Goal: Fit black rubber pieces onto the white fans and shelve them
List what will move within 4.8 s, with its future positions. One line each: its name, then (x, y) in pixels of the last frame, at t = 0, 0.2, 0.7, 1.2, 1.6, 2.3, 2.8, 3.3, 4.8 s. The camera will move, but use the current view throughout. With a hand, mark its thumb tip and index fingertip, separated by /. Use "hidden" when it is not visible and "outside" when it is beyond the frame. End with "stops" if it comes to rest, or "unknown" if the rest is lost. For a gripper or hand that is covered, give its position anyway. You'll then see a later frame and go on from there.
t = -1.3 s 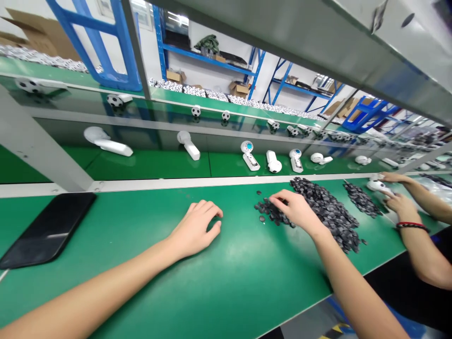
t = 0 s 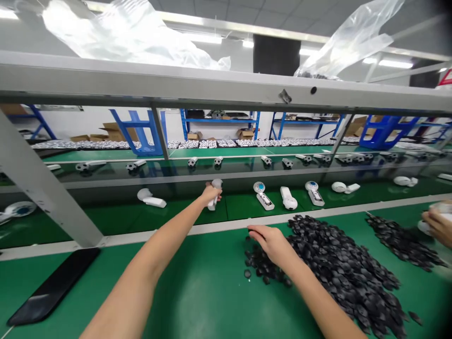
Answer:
white handheld fan: (215, 194) (214, 220) (184, 282) (187, 282) (184, 283) (184, 288) (182, 289) (180, 285) (181, 262)
left hand: (222, 187)/(220, 187) (224, 200)/(224, 204) (215, 244)/(214, 241) (214, 243)/(218, 244) (228, 267)/(218, 246) (227, 272)/(222, 249) (224, 273)/(223, 250) (222, 266)/(218, 242) (231, 287)/(221, 247)
right hand: (251, 233)/(245, 232) (245, 239)/(240, 239) (220, 259)/(220, 266) (216, 262)/(218, 266) (220, 260)/(226, 267) (225, 260)/(220, 246) (247, 271)/(247, 269) (234, 257)/(235, 259) (216, 275)/(221, 243)

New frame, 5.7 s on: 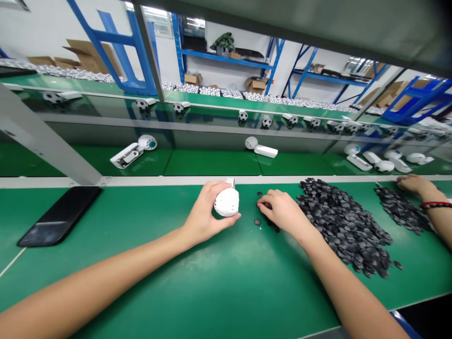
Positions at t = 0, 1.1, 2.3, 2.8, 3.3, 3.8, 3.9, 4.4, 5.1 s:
white handheld fan: (227, 200) (229, 200) (221, 194) (225, 191) (227, 185) (229, 186) (231, 187) (233, 192) (234, 194)
left hand: (237, 215)/(232, 188) (249, 233)/(233, 195) (232, 204)/(229, 190) (232, 211)/(230, 192) (232, 222)/(239, 200) (246, 238)/(240, 205) (247, 236)/(241, 208) (245, 235)/(240, 214) (246, 230)/(242, 212)
right hand: (259, 205)/(258, 207) (232, 219)/(244, 213) (270, 198)/(266, 199) (267, 197)/(266, 202) (238, 217)/(239, 221) (231, 219)/(239, 224) (231, 220)/(241, 227) (230, 224)/(241, 222) (233, 223)/(246, 208)

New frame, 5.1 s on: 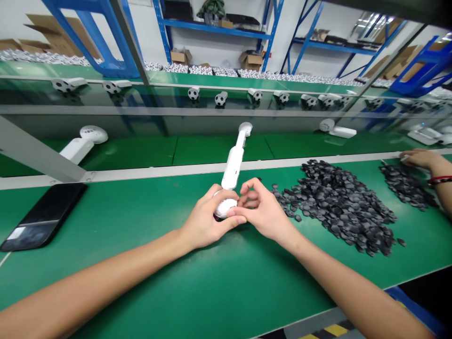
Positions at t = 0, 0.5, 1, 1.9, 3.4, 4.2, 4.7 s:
white handheld fan: (230, 183) (228, 187) (221, 187) (234, 184) (227, 140) (255, 142) (255, 142)
white handheld fan: (81, 146) (81, 146) (81, 146) (81, 146) (81, 146) (200, 134) (254, 260)
left hand: (244, 220)/(239, 201) (244, 217)/(240, 202) (231, 199)/(232, 198) (237, 215)/(235, 189) (218, 146)/(205, 146) (206, 130)/(192, 111) (237, 190)/(232, 176)
right hand: (230, 213)/(243, 197) (229, 207)/(241, 203) (274, 190)/(272, 193) (237, 207)/(240, 210) (267, 176)/(262, 181) (267, 179)/(265, 185) (243, 194)/(245, 198)

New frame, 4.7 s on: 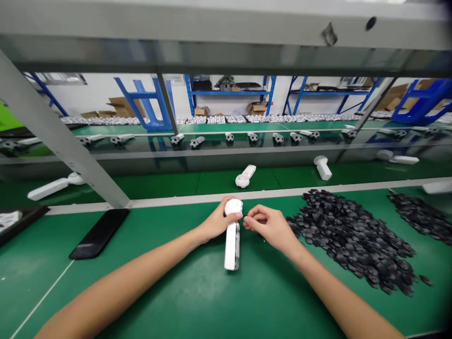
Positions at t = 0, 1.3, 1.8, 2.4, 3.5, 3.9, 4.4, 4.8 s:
white handheld fan: (232, 233) (227, 236) (223, 234) (222, 232) (220, 229) (230, 215) (235, 220) (234, 217)
left hand: (241, 214)/(238, 203) (245, 225)/(242, 212) (240, 218)/(238, 209) (239, 218)/(235, 210) (241, 223)/(235, 204) (241, 229)/(237, 203) (252, 240)/(239, 207) (251, 235)/(239, 205)
right hand: (246, 218)/(248, 221) (264, 213)/(261, 213) (266, 220)/(263, 221) (268, 224)/(262, 222) (258, 216)/(259, 218) (245, 220)/(249, 227) (240, 230)/(248, 238) (242, 226)/(247, 237)

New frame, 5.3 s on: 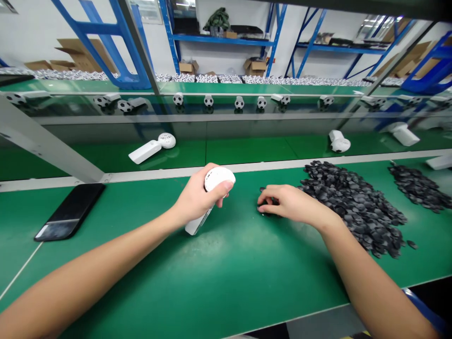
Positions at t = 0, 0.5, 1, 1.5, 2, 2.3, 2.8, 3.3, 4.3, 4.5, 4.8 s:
white handheld fan: (211, 197) (206, 195) (222, 185) (224, 186) (228, 191) (228, 193) (224, 190) (221, 187) (224, 174) (228, 175) (230, 180)
small black rubber piece: hidden hidden hidden (248, 197) (237, 204) (237, 208) hidden hidden hidden hidden hidden
left hand: (236, 183)/(228, 180) (228, 173)/(222, 177) (238, 201)/(230, 168) (236, 203)/(229, 179) (239, 212)/(234, 184) (248, 219)/(233, 188) (240, 205)/(232, 187) (234, 202)/(227, 185) (233, 210)/(237, 188) (241, 220)/(240, 193) (245, 221)/(241, 201)
right hand: (261, 209)/(261, 208) (261, 191)/(257, 196) (260, 201)/(257, 201) (250, 201)/(247, 197) (237, 208)/(243, 211) (237, 210)/(249, 214) (259, 193)/(252, 192) (270, 195)/(267, 196) (233, 206)/(238, 208) (231, 209)/(241, 211) (230, 212)/(243, 216)

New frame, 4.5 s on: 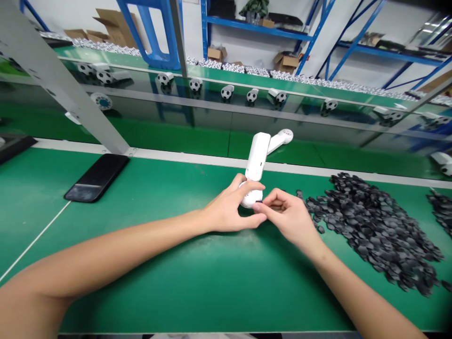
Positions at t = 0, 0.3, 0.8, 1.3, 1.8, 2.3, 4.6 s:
white handheld fan: (255, 170) (258, 175) (260, 175) (255, 167) (276, 186) (270, 182) (275, 131)
left hand: (263, 219)/(264, 191) (267, 221)/(265, 199) (256, 200)/(259, 194) (255, 199)/(252, 178) (254, 212)/(264, 194) (260, 216)/(261, 197) unknown
right hand: (255, 206)/(263, 210) (252, 209)/(264, 215) (291, 203)/(287, 205) (272, 199)/(270, 201) (256, 206)/(259, 208) (257, 203)/(255, 207) (288, 196)/(280, 197)

